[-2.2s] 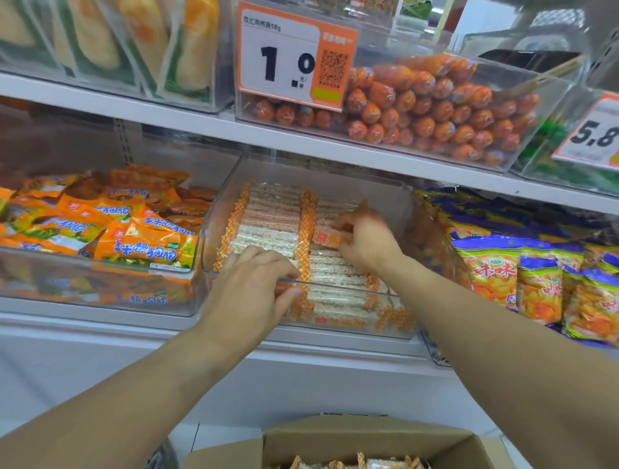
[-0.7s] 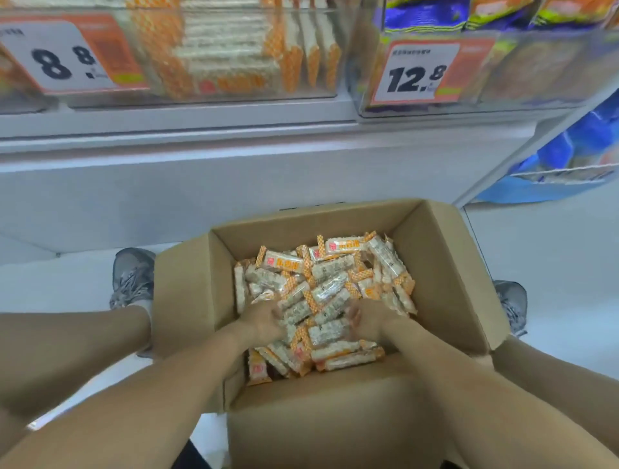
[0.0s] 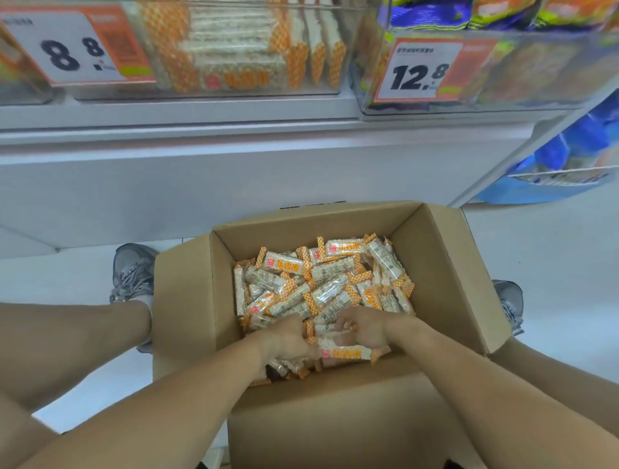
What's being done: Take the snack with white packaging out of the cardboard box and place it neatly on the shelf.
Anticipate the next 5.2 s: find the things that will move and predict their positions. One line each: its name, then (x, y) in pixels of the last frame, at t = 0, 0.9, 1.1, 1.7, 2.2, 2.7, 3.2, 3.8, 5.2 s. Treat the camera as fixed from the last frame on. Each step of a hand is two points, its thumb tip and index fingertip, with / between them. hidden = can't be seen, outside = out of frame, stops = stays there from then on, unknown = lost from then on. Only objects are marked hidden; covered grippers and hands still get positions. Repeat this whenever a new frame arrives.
white snack bar with orange checkered ends: (334, 334) (415, 149) (373, 134) (301, 135) outside outside outside stops
white snack bar with orange checkered ends: (342, 352) (304, 153) (305, 138) (281, 122) outside outside outside stops
left hand: (323, 353)/(305, 338) (287, 133)/(275, 144) (288, 82)/(288, 124) (288, 93)/(289, 113) outside (160, 19)/outside outside (280, 244)/(287, 240) (253, 152)/(249, 173)
right hand: (332, 339)/(334, 329) (440, 144)/(415, 134) (403, 125)/(379, 115) (316, 118)/(309, 94) outside outside outside (341, 265)/(341, 257) (365, 165)/(348, 132)

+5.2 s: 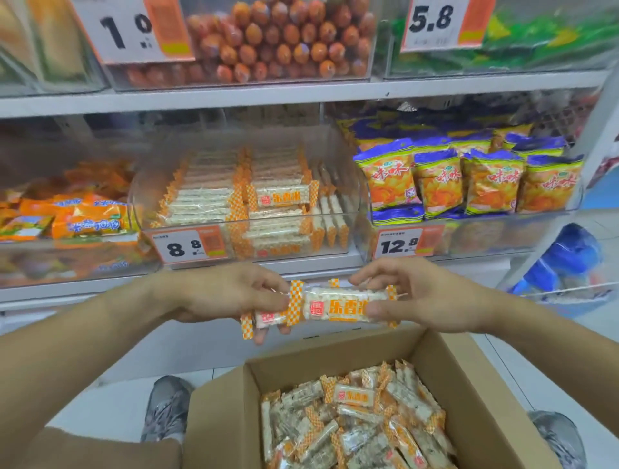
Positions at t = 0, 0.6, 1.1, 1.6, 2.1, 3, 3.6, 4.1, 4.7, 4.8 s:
bunch of white and orange snack bars: (331, 306) (313, 296) (304, 288) (291, 224) (277, 204) (264, 200) (274, 203) stops
pair of white and orange snack bars: hidden hidden hidden hidden hidden hidden hidden (349, 397) (361, 405) (366, 407)
left hand: (291, 305)/(288, 319) (296, 247)/(310, 283) (292, 311)/(305, 282) (272, 239)/(265, 204) (238, 235)/(228, 208) (237, 226)/(224, 208) (317, 370)/(315, 370) (325, 412)/(313, 388) (343, 387)/(337, 388) (348, 389)/(341, 391)
right hand: (364, 310)/(351, 288) (353, 286)/(342, 274) (330, 282)/(322, 252) (297, 244)/(298, 209) (284, 210)/(283, 188) (288, 180)/(288, 164) (365, 388)/(366, 386) (359, 423)/(366, 379) (368, 436)/(379, 422) (373, 437)/(381, 419)

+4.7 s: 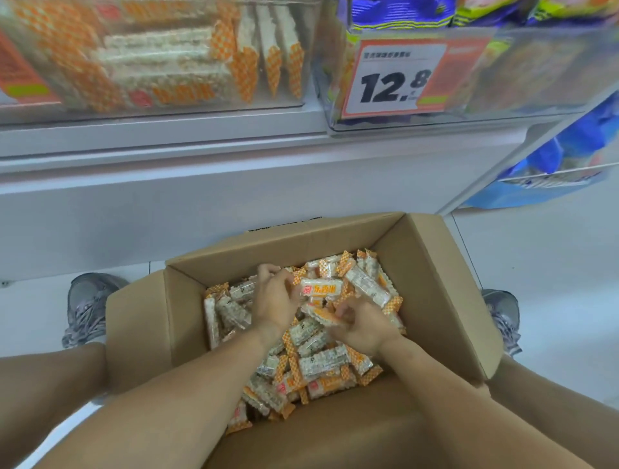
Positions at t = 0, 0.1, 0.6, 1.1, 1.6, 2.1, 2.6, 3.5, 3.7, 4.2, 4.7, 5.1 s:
pair of white and orange snack bars: (321, 300) (326, 302) (328, 279) (315, 212) (158, 53) outside (111, 6) (138, 28) stops
white snack bar with orange checkered ends: hidden hidden hidden hidden hidden hidden hidden hidden (323, 329) (355, 281) (348, 304) (348, 250)
white snack bar with orange checkered ends: hidden hidden hidden hidden hidden hidden hidden hidden hidden hidden (280, 322) (276, 271)
left hand: (301, 286)/(294, 287) (307, 288)/(299, 290) (282, 283)/(294, 269) (235, 158)/(277, 195) (140, 59)/outside (81, 69)/outside (87, 67)/outside (84, 79)/outside (28, 10)/outside (278, 284)/(278, 279) (279, 329)/(277, 314) (276, 262)/(287, 258)
right hand: (325, 332)/(338, 318) (330, 333)/(341, 315) (376, 285)/(356, 257) (348, 257)/(365, 196) (232, 111)/(228, 40) outside outside outside outside (352, 277)/(350, 267) (355, 321)/(361, 298) (365, 265)/(361, 236)

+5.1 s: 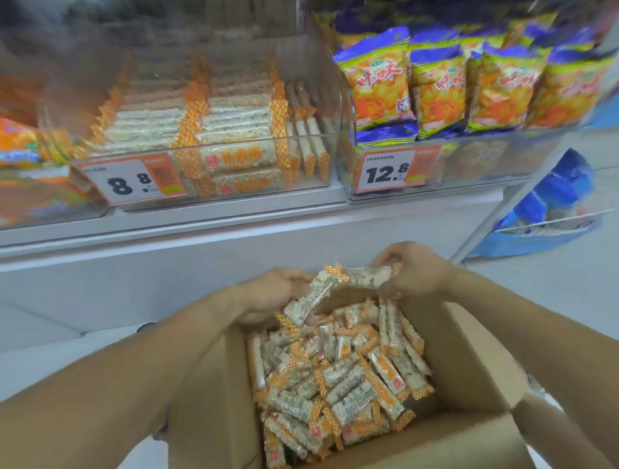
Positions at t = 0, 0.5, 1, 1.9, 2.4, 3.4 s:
white snack bar with orange checkered ends: (366, 277) (425, 233) (413, 218) (375, 193) (407, 141) (326, 269)
white snack bar with orange checkered ends: (309, 300) (281, 229) (327, 214) (323, 217) (322, 202) (321, 283)
left hand: (309, 292)/(318, 289) (277, 244)/(285, 226) (322, 237)/(340, 186) (341, 211)/(344, 195) (344, 193)/(333, 185) (336, 278)/(335, 266)
right hand: (381, 292)/(376, 269) (449, 263)/(440, 233) (442, 230)/(443, 217) (374, 229)/(387, 173) (410, 138)/(408, 103) (338, 277)/(321, 261)

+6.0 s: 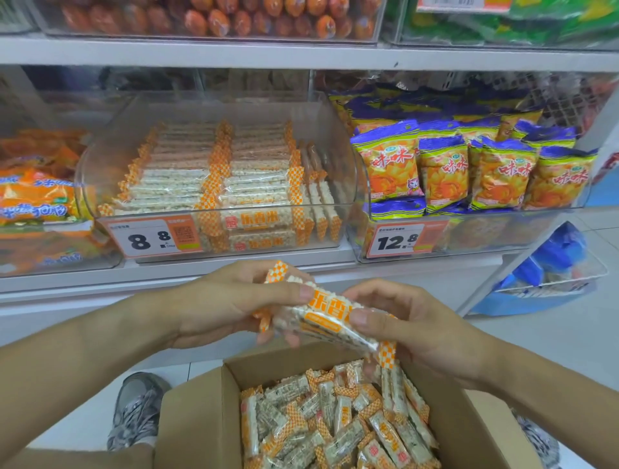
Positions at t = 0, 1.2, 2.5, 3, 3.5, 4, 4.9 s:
white snack bar with orange checkered ends: (329, 312) (283, 133) (301, 128) (305, 136) (304, 146) (305, 147) (309, 142)
white snack bar with orange checkered ends: (319, 327) (293, 136) (295, 136) (299, 142) (297, 150) (298, 150) (301, 145)
left hand: (308, 283)/(308, 283) (259, 174)/(248, 127) (255, 182)/(258, 161) (257, 183)/(260, 161) (255, 182)/(258, 160) (257, 183)/(259, 161) (244, 169)/(243, 152)
right hand: (350, 323)/(336, 309) (274, 152)/(290, 126) (302, 140)/(319, 133) (301, 142)/(317, 138) (327, 145)/(309, 142) (308, 163)/(293, 137) (305, 152)/(293, 150)

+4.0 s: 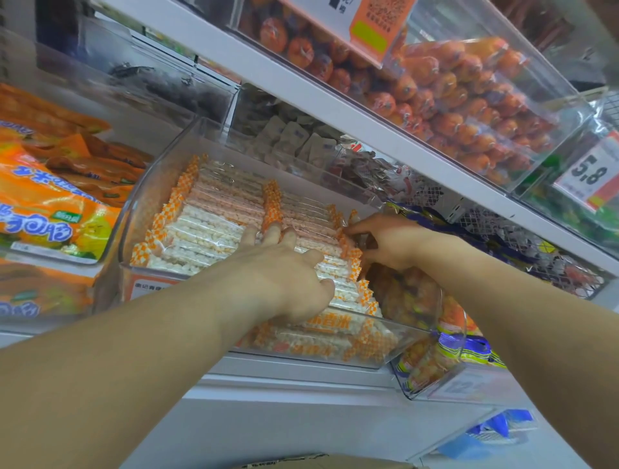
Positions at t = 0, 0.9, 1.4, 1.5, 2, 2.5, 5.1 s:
white snack bar with orange checkered ends: hidden hidden hidden hidden outside outside (383, 448)
left hand: (332, 274)/(324, 245) (336, 258)/(327, 235) outside outside outside outside outside
right hand: (356, 259)/(342, 226) (402, 262)/(390, 254) outside outside outside outside outside

